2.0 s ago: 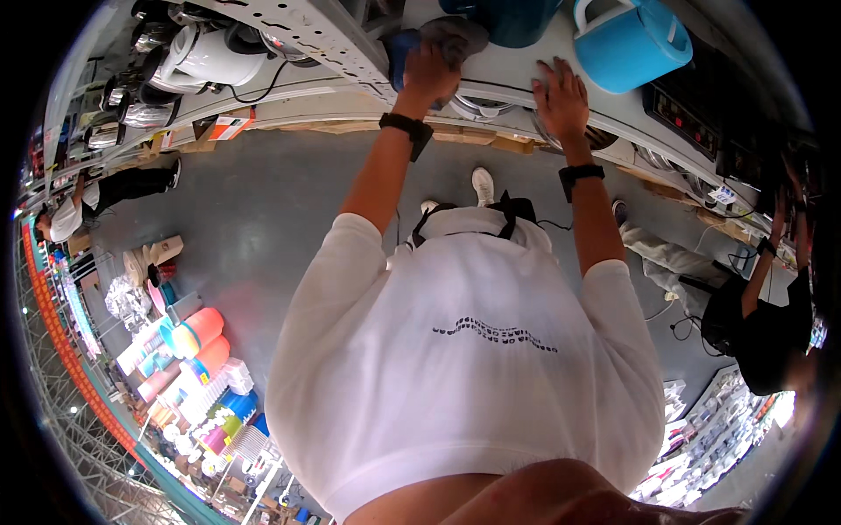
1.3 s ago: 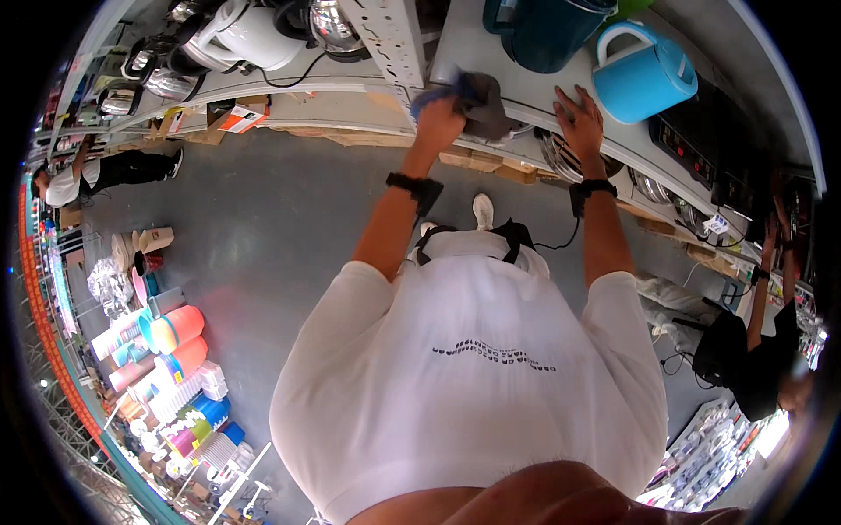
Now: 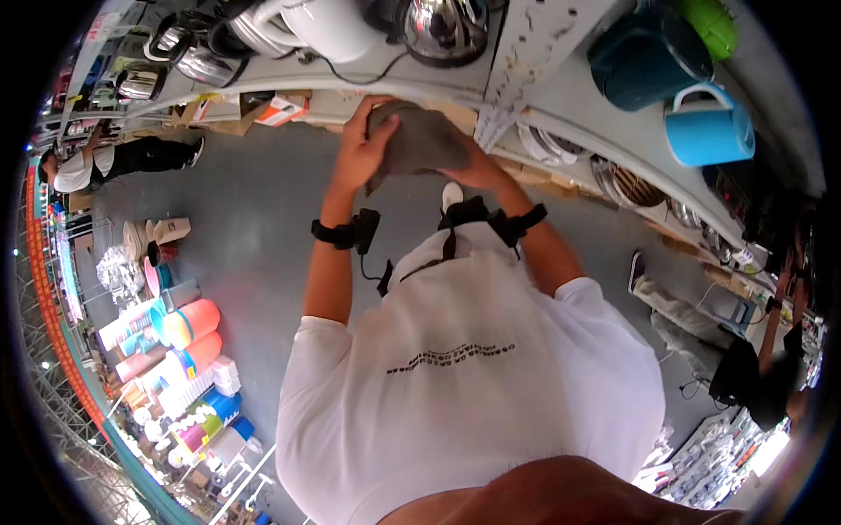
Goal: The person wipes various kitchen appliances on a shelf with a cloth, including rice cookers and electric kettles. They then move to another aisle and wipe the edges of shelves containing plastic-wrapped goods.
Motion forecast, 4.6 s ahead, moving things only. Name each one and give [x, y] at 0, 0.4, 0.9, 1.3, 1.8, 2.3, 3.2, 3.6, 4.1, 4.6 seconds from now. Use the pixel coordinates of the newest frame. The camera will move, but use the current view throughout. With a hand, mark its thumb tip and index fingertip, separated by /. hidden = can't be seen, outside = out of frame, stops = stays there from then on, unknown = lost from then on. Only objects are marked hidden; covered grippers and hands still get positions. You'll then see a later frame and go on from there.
gray and blue cleaning cloth: [418, 140] [447, 150] [525, 10] outside outside outside outside outside outside outside
left hand: [395, 117]/[393, 100] [438, 165]/[448, 143] outside outside outside outside outside outside [647, 32]/outside [637, 31]/outside
right hand: [440, 163]/[437, 129] [489, 135]/[492, 114] [665, 55]/[652, 39] [674, 24]/[650, 4] [686, 26]/[661, 8] [659, 67]/[662, 52] outside outside outside outside

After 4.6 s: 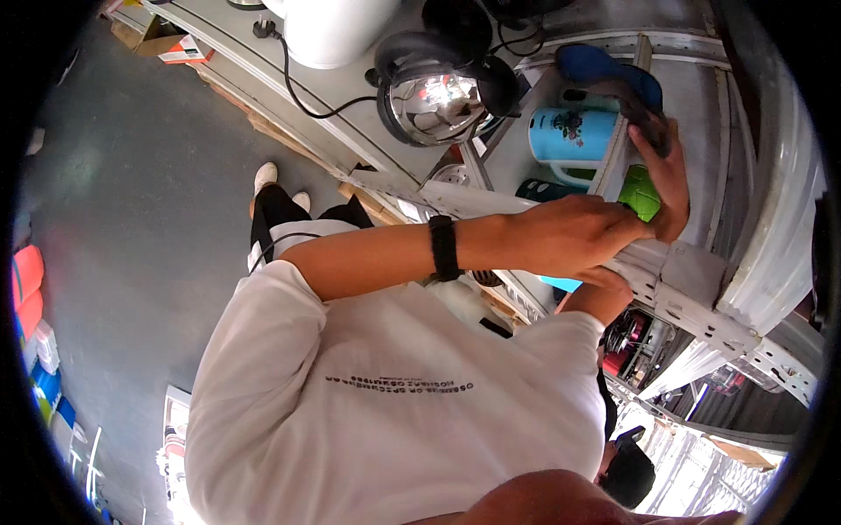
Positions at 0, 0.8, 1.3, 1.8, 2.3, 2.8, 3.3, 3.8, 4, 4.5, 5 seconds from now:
gray and blue cleaning cloth: [620, 87] [627, 88] [526, 264] [275, 135] [248, 80] [292, 108] [259, 72] [273, 86] [228, 57] [236, 57] [121, 40]
left hand: [614, 302]/[639, 234] [614, 290]/[633, 226] [439, 253]/[469, 223] [240, 134]/[262, 107] [244, 64]/[269, 40] [277, 98]/[293, 69] [232, 53]/[237, 46] [234, 68]/[246, 61] [198, 43]/[212, 35] [209, 49]/[225, 42] [117, 41]/[139, 38]
right hand: [636, 127]/[641, 113] [639, 152]/[636, 145] [536, 281]/[541, 261] [233, 182]/[266, 145] [239, 105]/[259, 91] [293, 143]/[309, 107] [268, 106]/[298, 81] [275, 117]/[313, 103] [228, 91]/[256, 76] [242, 67]/[264, 70] [105, 43]/[131, 24]

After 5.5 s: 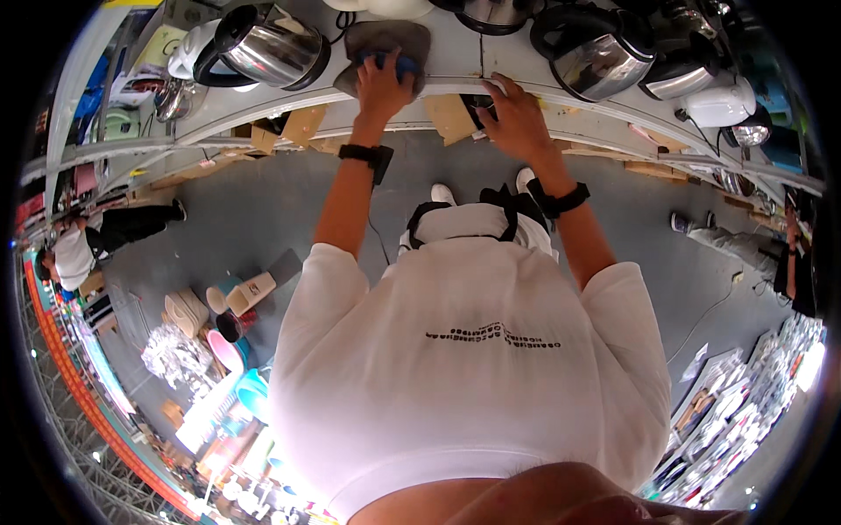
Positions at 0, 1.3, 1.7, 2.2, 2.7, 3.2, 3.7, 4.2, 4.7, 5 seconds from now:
gray and blue cleaning cloth: [385, 52] [362, 49] [434, 53] [349, 75] [350, 88] [369, 79] [429, 75] [323, 96] [439, 72] [440, 86]
left hand: [408, 76]/[397, 48] [390, 67]/[371, 53] [478, 57]/[450, 54] [367, 76]/[343, 73] [364, 105]/[360, 99] [392, 89]/[387, 79] [456, 91]/[449, 78] [339, 104]/[330, 94] [474, 84]/[469, 73] [461, 94]/[459, 82]
right hand: [485, 109]/[488, 85] [487, 79]/[501, 78] [496, 93]/[509, 88] [497, 87]/[515, 86] [351, 106]/[329, 90] [380, 87]/[373, 73] [447, 76]/[438, 64] [320, 98]/[315, 89] [468, 70]/[459, 55] [462, 75]/[464, 53]

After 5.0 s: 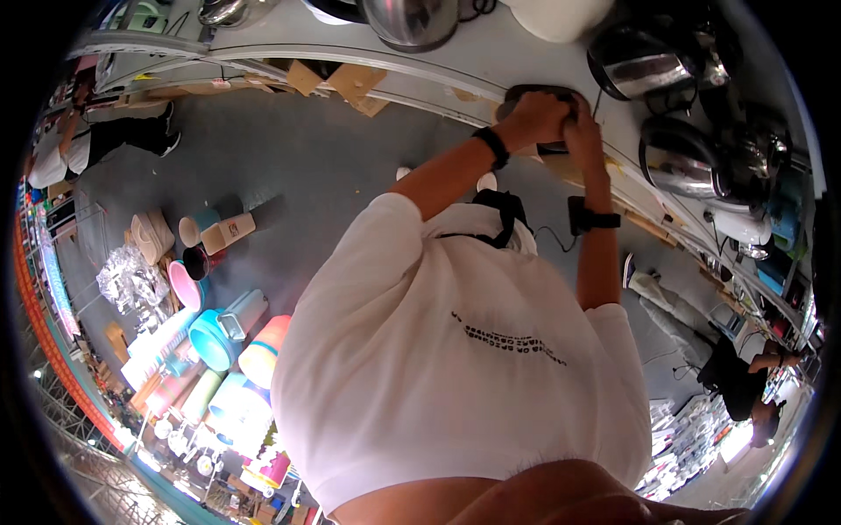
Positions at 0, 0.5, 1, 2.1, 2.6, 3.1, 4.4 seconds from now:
gray and blue cleaning cloth: [541, 112] [430, 70] [499, 76] [554, 85] [500, 76] [347, 59] [587, 108]
left hand: [559, 130]/[558, 117] [407, 101]/[408, 71] [453, 128]/[472, 106] [538, 97]/[546, 77] [456, 97]/[475, 73] [327, 67]/[329, 54] [563, 141]/[581, 110]
right hand: [570, 116]/[575, 93] [428, 93]/[453, 51] [515, 68]/[536, 49] [556, 101]/[597, 99] [489, 88]/[516, 100] [343, 75]/[367, 79] [576, 112]/[598, 95]

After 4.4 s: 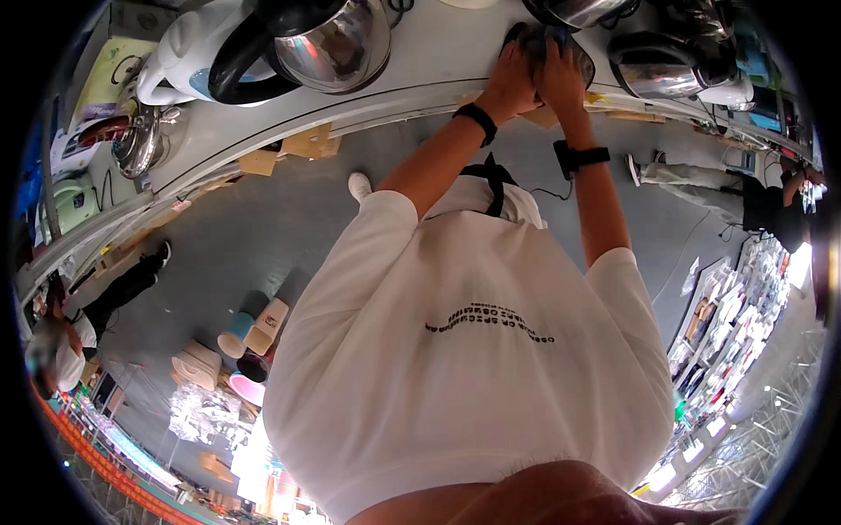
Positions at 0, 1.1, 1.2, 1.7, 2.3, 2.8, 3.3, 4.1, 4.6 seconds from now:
gray and blue cleaning cloth: [545, 55] [382, 117] [343, 114] [200, 144] [211, 134] [256, 123] [268, 140] [332, 361] [308, 429]
left hand: [539, 98]/[541, 60] [372, 162]/[359, 129] [347, 166]/[334, 138] [222, 175]/[211, 157] [241, 156]/[225, 141] [254, 148]/[231, 122] [254, 125]/[248, 94] [311, 376]/[328, 372] [328, 419]/[333, 424]
right hand: [536, 64]/[548, 37] [364, 127]/[380, 95] [326, 141]/[340, 105] [202, 183]/[190, 150] [241, 159]/[216, 132] [275, 169]/[259, 137] [297, 216]/[305, 180] [326, 356]/[343, 359] [298, 439]/[299, 448]

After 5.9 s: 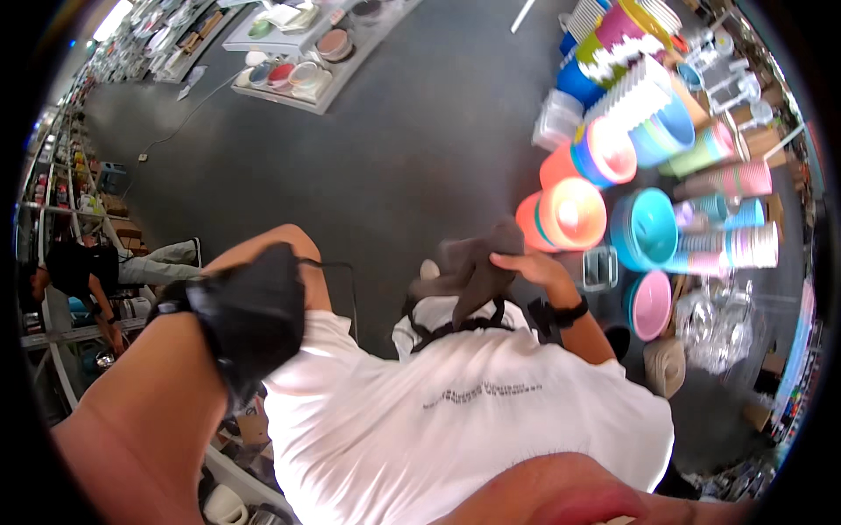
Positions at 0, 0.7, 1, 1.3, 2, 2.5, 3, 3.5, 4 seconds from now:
gray and blue cleaning cloth: [473, 266] [425, 75] [397, 25] [389, 15] outside outside outside outside outside
right hand: [493, 259]/[482, 252] [424, 66]/[420, 76] [399, 23]/[400, 35] [391, 15]/[405, 24] outside outside outside outside outside

